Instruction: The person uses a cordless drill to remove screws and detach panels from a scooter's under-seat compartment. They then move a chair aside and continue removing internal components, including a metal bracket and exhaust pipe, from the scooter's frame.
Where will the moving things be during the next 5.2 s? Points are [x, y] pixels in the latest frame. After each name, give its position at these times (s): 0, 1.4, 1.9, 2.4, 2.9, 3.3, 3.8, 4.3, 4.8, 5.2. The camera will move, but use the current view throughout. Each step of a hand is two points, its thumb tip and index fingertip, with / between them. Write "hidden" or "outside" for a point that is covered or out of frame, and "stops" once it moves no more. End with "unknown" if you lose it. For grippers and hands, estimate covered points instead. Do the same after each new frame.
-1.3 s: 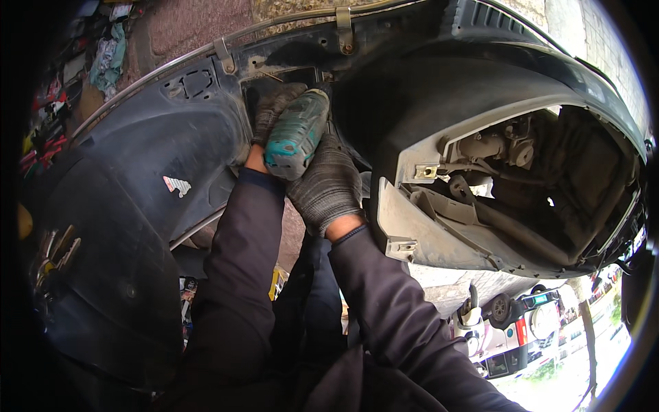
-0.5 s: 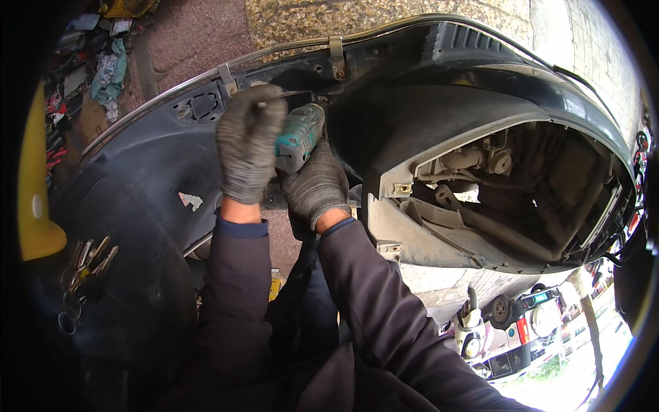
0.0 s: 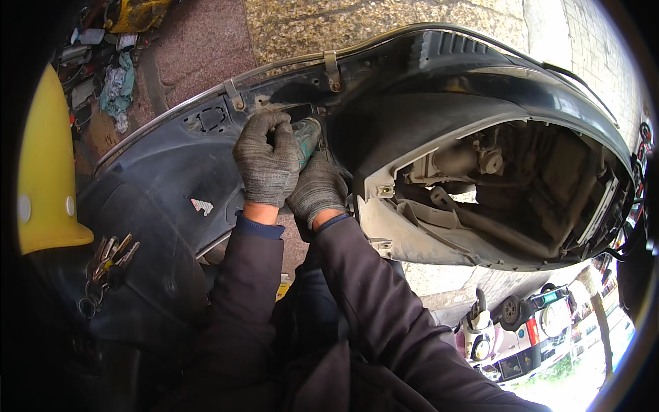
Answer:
teal cordless drill: [306, 139] [302, 160] [302, 161] [318, 154] [326, 157] [335, 168] [337, 173] [336, 177] [335, 200] [347, 221]
left hand: [285, 125]/[285, 119] [315, 114]/[324, 112] [316, 114]/[324, 109] [320, 114]/[324, 110] [322, 116]/[326, 109] [321, 118]/[325, 111] [323, 119]/[323, 112] [317, 120]/[323, 114] [331, 106]/[327, 100] [326, 108]/[320, 102]
right hand: [285, 175]/[312, 160] [290, 187]/[314, 159] [289, 189]/[312, 165] [298, 172]/[304, 171] [299, 182]/[302, 175] [304, 186]/[305, 174] [306, 200]/[308, 183] [309, 214]/[304, 200] [318, 233]/[315, 210] [334, 247]/[330, 220]

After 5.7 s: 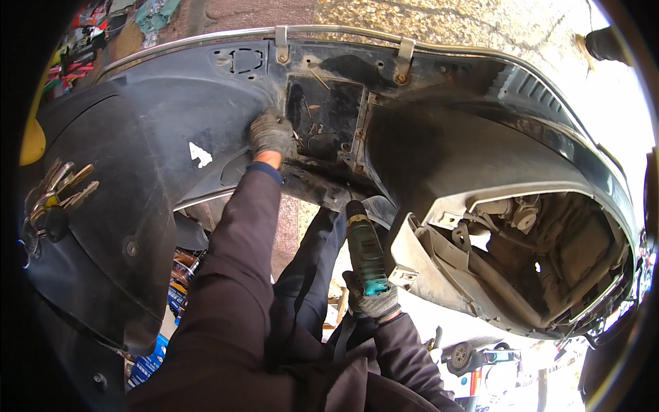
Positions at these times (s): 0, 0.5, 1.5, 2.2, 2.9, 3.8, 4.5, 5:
teal cordless drill: [366, 250] [368, 265] [361, 281] [411, 345] [410, 348] [513, 288] [509, 281] [514, 291]
left hand: [284, 118]/[278, 115] [271, 148]/[266, 141] [280, 139]/[266, 127] [430, 293]/[429, 289] [419, 262]/[423, 247] [560, 183]/[565, 169] [559, 177]/[562, 166] [568, 162]/[570, 168]
right hand: [342, 280]/[347, 271] [350, 290]/[355, 282] [376, 290]/[357, 279] [383, 348]/[395, 338] [384, 349]/[398, 340] [510, 300]/[508, 278] [507, 291]/[502, 274] [509, 304]/[504, 282]

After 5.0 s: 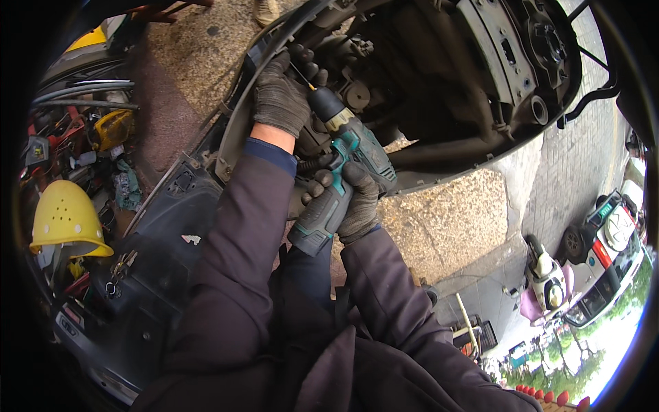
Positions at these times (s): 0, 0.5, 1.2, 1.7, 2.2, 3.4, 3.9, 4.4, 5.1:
teal cordless drill: [350, 154] [485, 186] [487, 194] [500, 191] [387, 258] [358, 240] [307, 213] [300, 214] [287, 213]
left hand: [284, 54]/[296, 50] [301, 136]/[333, 124] [338, 228]/[333, 220] [327, 245]/[321, 241] [245, 216]/[244, 218] [251, 197]/[249, 196] [283, 189]/[287, 183] [282, 183]/[286, 180] [278, 176]/[287, 175]
right hand: [355, 166]/[329, 159] [490, 242]/[461, 213] [482, 235]/[475, 214] [498, 239]/[486, 220] [388, 291]/[385, 268] [356, 269]/[349, 252] [320, 208]/[304, 208] [302, 216]/[299, 212] [287, 224]/[291, 213]

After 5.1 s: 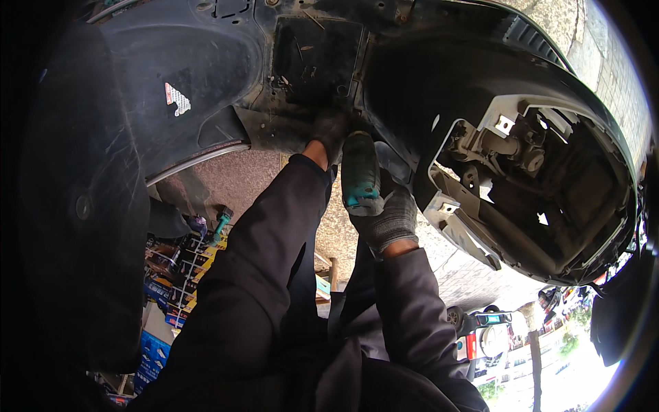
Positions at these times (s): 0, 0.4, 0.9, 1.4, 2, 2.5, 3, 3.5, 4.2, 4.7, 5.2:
teal cordless drill: [360, 173] [368, 176] [373, 179] [353, 195] [361, 204] [325, 220] [331, 178] [340, 192] [336, 205] [358, 253] [277, 321]
black and grey curved scooter panel: [422, 118] [422, 118] [422, 118] [422, 118] [422, 118] [425, 103] [397, 77] [398, 90] [382, 101] [419, 177] [284, 205]
left hand: [349, 107]/[355, 114] [354, 107]/[358, 109] [353, 104]/[357, 110] [296, 86]/[295, 87] [268, 70]/[262, 69] [325, 129]/[331, 136] [375, 104]/[342, 85] [377, 132]/[357, 107] [387, 158]/[378, 133] [380, 266]/[376, 231] [285, 292]/[275, 283]
right hand: [354, 190]/[361, 176] [362, 191]/[360, 179] [347, 207]/[359, 190] [341, 214]/[337, 196] [355, 221]/[348, 206] [394, 251]/[422, 204] [415, 214]/[405, 197] [479, 178]/[477, 159] [497, 96]/[505, 94] [584, 234]/[555, 229] [360, 331]/[362, 311]

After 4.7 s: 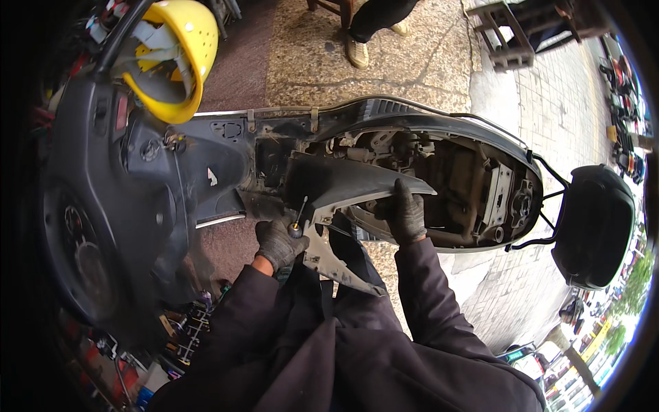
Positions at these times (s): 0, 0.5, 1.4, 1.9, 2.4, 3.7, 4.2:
teal cordless drill: [293, 235] [260, 306] [229, 363] [241, 367] [234, 368] [271, 395] [348, 400]
black and grey curved scooter panel: [321, 201] [267, 240] [250, 278] [218, 251] [206, 269] stops
left hand: [305, 240]/[301, 225] [265, 281]/[259, 275] [229, 361]/[229, 360] [230, 358]/[230, 359] [222, 358]/[221, 358] [263, 394]/[266, 389] [342, 403]/[348, 399]
right hand: [396, 183]/[385, 193] [316, 311]/[316, 298] [247, 311]/[248, 306] [208, 281]/[211, 279] [247, 356]/[245, 350] [276, 400]/[272, 396] [253, 394]/[250, 395]

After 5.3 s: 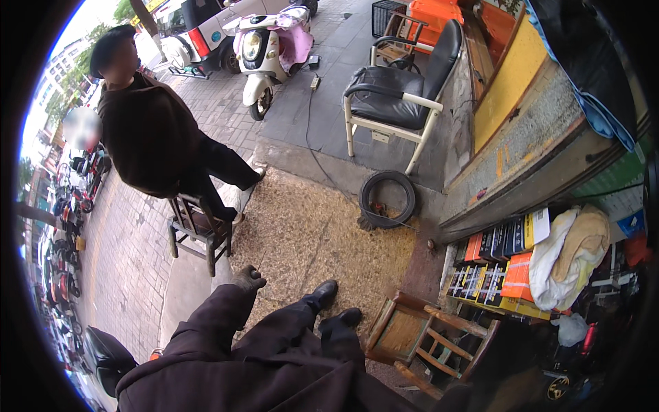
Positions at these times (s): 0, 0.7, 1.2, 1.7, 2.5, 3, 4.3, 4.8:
teal cordless drill: [253, 276] [254, 259] [238, 241] [227, 201] [224, 190] [215, 182] [194, 313] [176, 293]
brown wooden chair: [422, 340] [421, 332] [399, 300] hidden hidden hidden hidden hidden
black padded armchair with white frame: [396, 98] [396, 98] [396, 98] [396, 98] [395, 97] [380, 109] [257, 132] [180, 130]
left hand: [264, 282]/[258, 275] [262, 265]/[256, 262] [248, 246]/[241, 240] [237, 205]/[231, 201] [230, 191]/[225, 194] [221, 182]/[217, 187] [198, 309]/[196, 314] [179, 287]/[179, 291]
right hand: [457, 376]/[471, 371] [444, 302]/[448, 300] [417, 215]/[412, 220] [414, 109]/[410, 117] [439, 107]/[437, 110] [426, 104]/[424, 108] [249, 77]/[250, 80] [168, 102]/[171, 102]

